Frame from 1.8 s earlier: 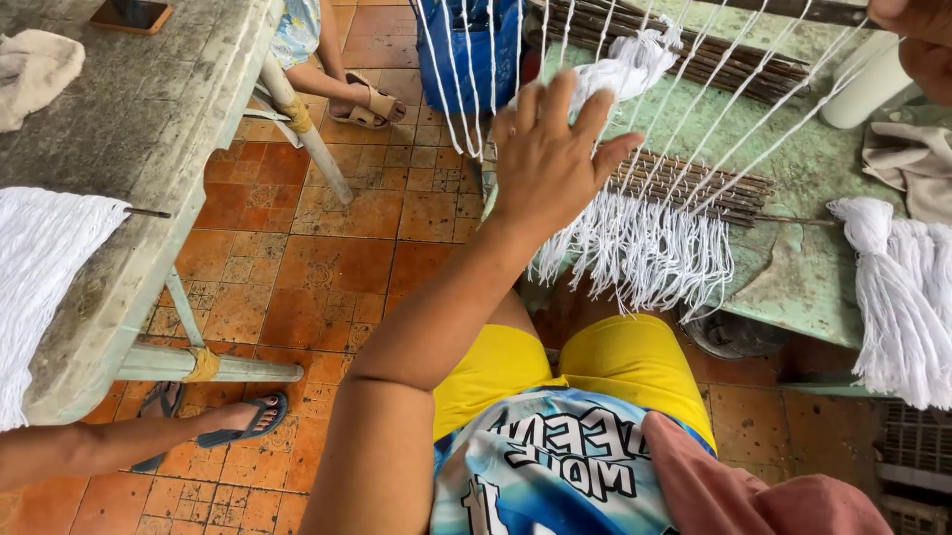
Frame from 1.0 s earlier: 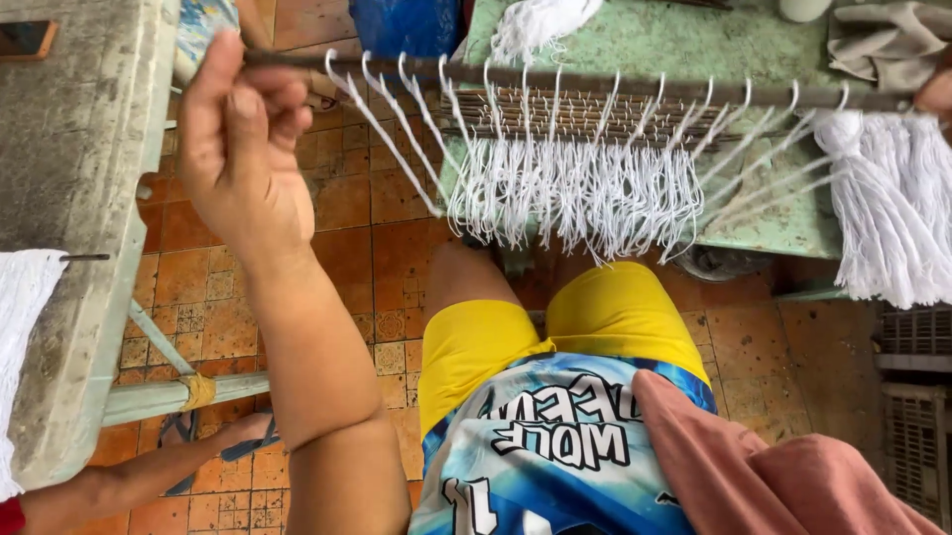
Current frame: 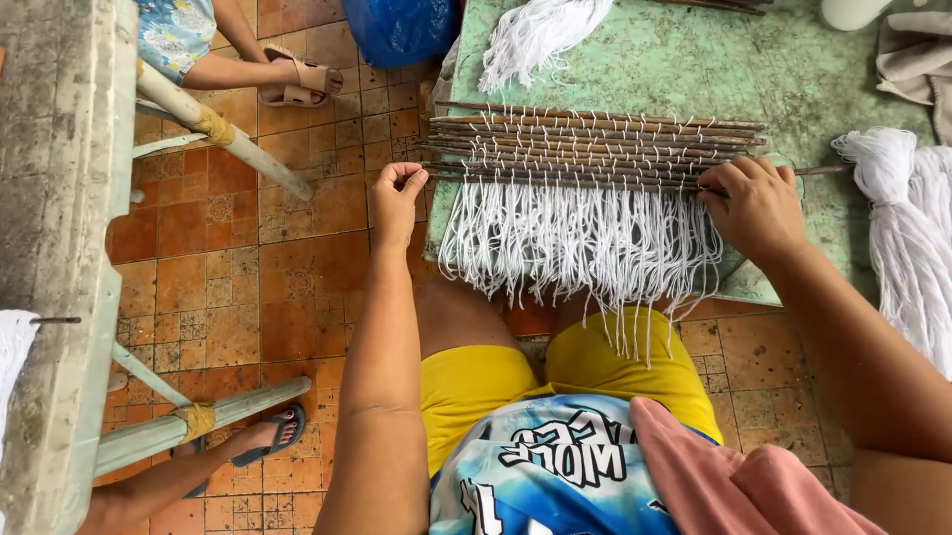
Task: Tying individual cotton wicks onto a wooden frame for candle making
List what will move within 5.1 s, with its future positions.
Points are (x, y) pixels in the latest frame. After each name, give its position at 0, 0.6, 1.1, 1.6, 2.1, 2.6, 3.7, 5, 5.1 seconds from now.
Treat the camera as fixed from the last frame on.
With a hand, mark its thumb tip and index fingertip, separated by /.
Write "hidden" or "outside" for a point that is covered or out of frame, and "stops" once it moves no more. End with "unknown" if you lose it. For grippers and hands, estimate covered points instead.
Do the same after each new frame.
wooden stick strung with white wicks: hidden hidden outside (629, 33) (636, 94) (353, 197) (515, 128) (481, 132) (473, 124)
small bunch of white cotton wicks: hidden hidden hidden (639, 53) (611, 145) (512, 314) (604, 229) (668, 235) (670, 238)
left hand: (423, 172)/(420, 170) (591, 143)/(582, 100) (590, 140)/(584, 100) (526, 93)/(525, 28) (565, 277)/(565, 244) (372, 199)/(433, 166) (597, 273)/(594, 246) (240, 160)/(251, 151) (270, 168)/(267, 141)
right hand: (703, 194)/(706, 184) (647, 13)/outside outside outside (572, 193)/(553, 186) (588, 304)/(592, 272) (603, 236)/(622, 244) (689, 223)/(710, 230) (692, 227)/(719, 234)

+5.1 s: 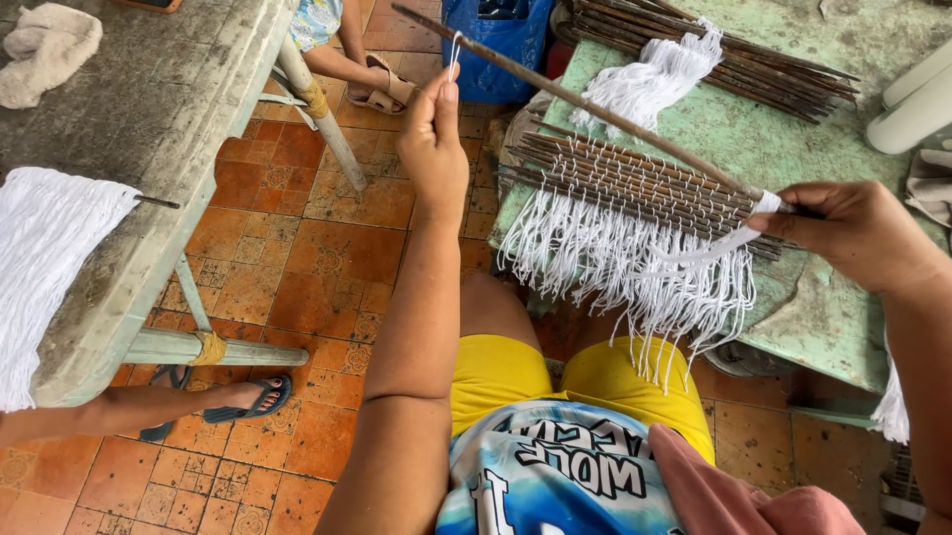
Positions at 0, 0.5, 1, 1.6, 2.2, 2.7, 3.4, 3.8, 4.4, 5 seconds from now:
wooden stick strung with white wicks: (598, 113) (628, 67) (585, 94) (614, 90) (652, 52) (670, 51) (658, 59) (656, 60) (650, 52) (621, 74)
small bunch of white cotton wicks: (736, 238) (734, 206) (722, 227) (749, 228) (761, 172) (745, 179) (740, 187) (742, 196) (738, 194) (746, 225)
left hand: (451, 90)/(455, 71) (638, 215)/(643, 198) (635, 137)/(638, 140) (498, 130)/(499, 105) (753, 203)/(749, 155) (733, 196)/(732, 183) (696, 163)/(694, 159) (738, 200)/(731, 195) (713, 181)/(724, 194) (489, 55)/(508, 59)
right hand: (759, 229)/(779, 241) (756, 184)/(824, 202) (741, 203)/(795, 221) (777, 212)/(798, 227) (758, 167)/(818, 185) (743, 171)/(816, 184) (745, 181)/(813, 195) (747, 178)/(809, 194) (743, 178)/(769, 196) (768, 205)/(816, 217)

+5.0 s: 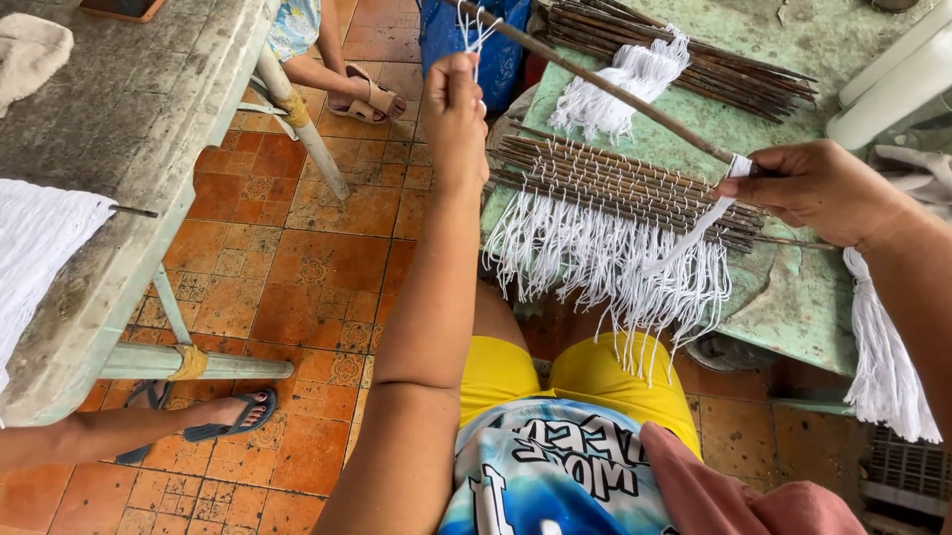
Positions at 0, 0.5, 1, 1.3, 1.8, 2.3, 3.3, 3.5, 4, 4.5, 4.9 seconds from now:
wooden stick strung with white wicks: (588, 77) (654, 46) (560, 76) (575, 79) (570, 81) (676, 30) (594, 76) (604, 68) (621, 58) (579, 82) (602, 79)
small bunch of white cotton wicks: (710, 217) (731, 178) (710, 201) (711, 211) (703, 220) (733, 158) (702, 204) (708, 208) (716, 185) (711, 219) (727, 213)
left hand: (461, 61)/(479, 64) (562, 262)/(539, 272) (650, 141)/(654, 139) (483, 80)/(494, 79) (484, 105)/(484, 91) (647, 211)/(630, 224) (493, 74)/(501, 77) (516, 107)/(512, 94) (684, 196)/(690, 168) (538, 100)/(548, 103) (541, 131)/(543, 134)
right hand: (728, 198)/(772, 207) (773, 143)/(755, 147) (724, 179)/(753, 195) (731, 184)/(750, 197) (739, 186)/(763, 198) (767, 129)/(801, 138) (744, 182)/(786, 188) (745, 174)/(777, 184) (736, 164)/(772, 176) (736, 190)/(767, 202) (750, 187)/(790, 196)

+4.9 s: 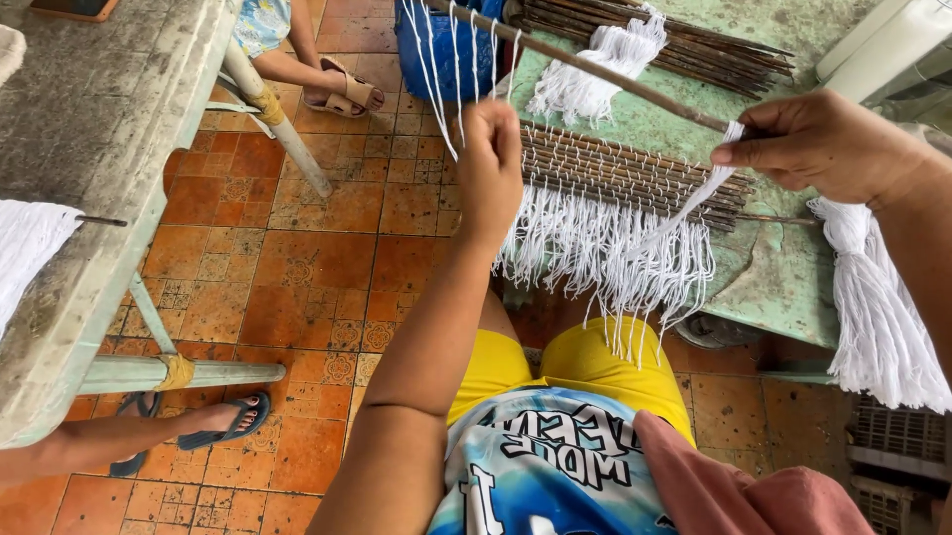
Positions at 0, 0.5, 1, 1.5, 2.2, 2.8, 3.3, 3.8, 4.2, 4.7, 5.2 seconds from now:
wooden stick strung with white wicks: (573, 61) (590, 44) (581, 52) (579, 48) (595, 39) (585, 56) (560, 81) (556, 77) (607, 37) (621, 9) (568, 44)
small bunch of white cotton wicks: (704, 192) (694, 166) (680, 173) (680, 166) (678, 171) (674, 175) (678, 192) (674, 199) (708, 176) (722, 155) (701, 186)
left hand: (513, 118)/(516, 120) (680, 189)/(683, 156) (665, 164)/(672, 149) (674, 175)/(677, 168) (641, 167)/(658, 152) (650, 165)/(654, 170) (631, 140)/(639, 140) (498, 91)/(510, 96) (548, 157)/(551, 155) (710, 135)/(705, 82) (527, 70)/(540, 75)
right hand: (725, 164)/(765, 171) (701, 153)/(752, 162) (692, 155)/(740, 165) (686, 150)/(738, 162) (697, 144)/(710, 158) (689, 157)/(719, 175) (675, 183)/(735, 184) (684, 189)/(735, 192) (734, 158)/(760, 163) (751, 117)/(763, 124) (737, 148)/(717, 153)

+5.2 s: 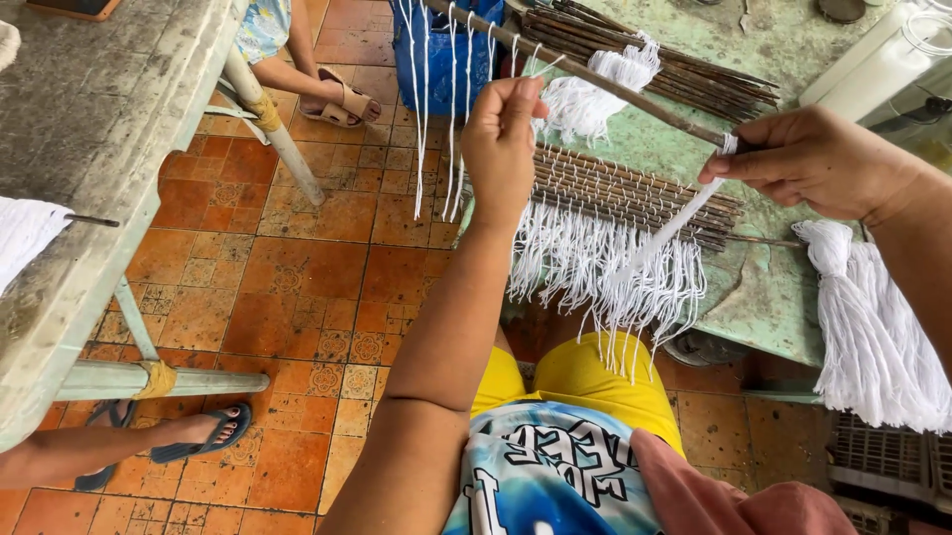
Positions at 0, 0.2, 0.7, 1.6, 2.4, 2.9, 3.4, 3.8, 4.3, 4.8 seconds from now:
wooden stick strung with white wicks: (568, 67) (580, 45) (617, 29) (580, 48) (571, 33) (473, 59) (453, 81) (459, 69) (428, 96) (447, 93)
small bunch of white cotton wicks: (690, 207) (697, 201) (688, 167) (688, 194) (727, 178) (655, 184) (624, 189) (595, 176) (582, 187) (603, 189)
left hand: (531, 89)/(543, 95) (549, 118)/(542, 100) (651, 187)/(646, 182) (571, 94)/(581, 99) (602, 284)/(611, 282) (644, 170)/(650, 140) (475, 141)/(493, 134) (507, 334)/(517, 343) (574, 181)/(579, 169) (484, 155)/(490, 153)
right hand: (724, 172)/(705, 175) (741, 174)/(705, 156) (718, 135)/(740, 145) (702, 161)/(721, 166) (737, 137)/(771, 136) (664, 146)/(680, 157) (633, 158)/(646, 166) (628, 141)/(626, 141) (592, 164)/(612, 166) (614, 161)/(630, 165)

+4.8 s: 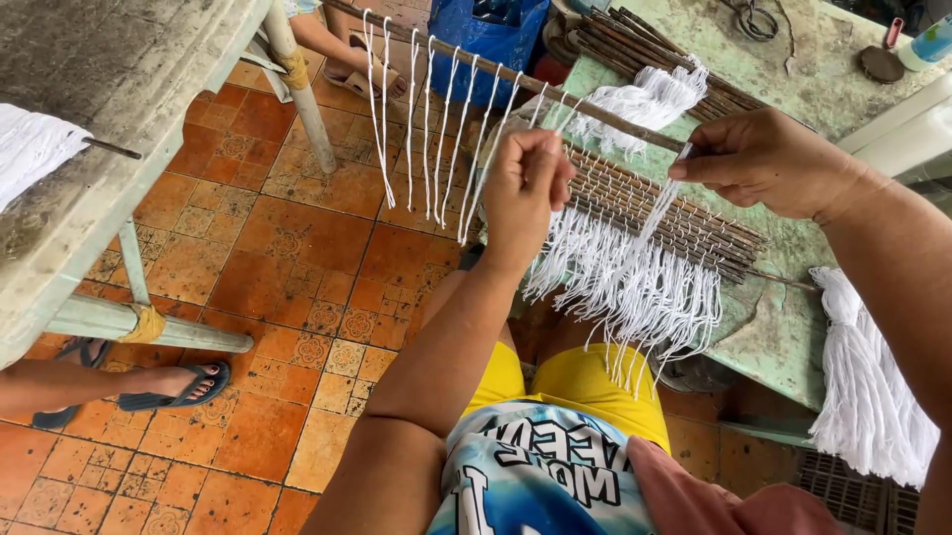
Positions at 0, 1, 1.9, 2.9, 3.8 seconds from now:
wooden stick strung with white wicks: (521, 80) (526, 65) (538, 54) (526, 51) (538, 41)
small bunch of white cotton wicks: (660, 205) (666, 201) (669, 189) (652, 188) (657, 170)
left hand: (555, 149)/(562, 149) (614, 141)/(616, 143) (664, 199)/(663, 159) (546, 285)/(549, 301) (649, 182)/(654, 176)
right hand: (679, 178)/(694, 186) (678, 178)/(702, 185) (682, 170)/(701, 182) (680, 162)/(688, 165) (660, 165)/(677, 165)

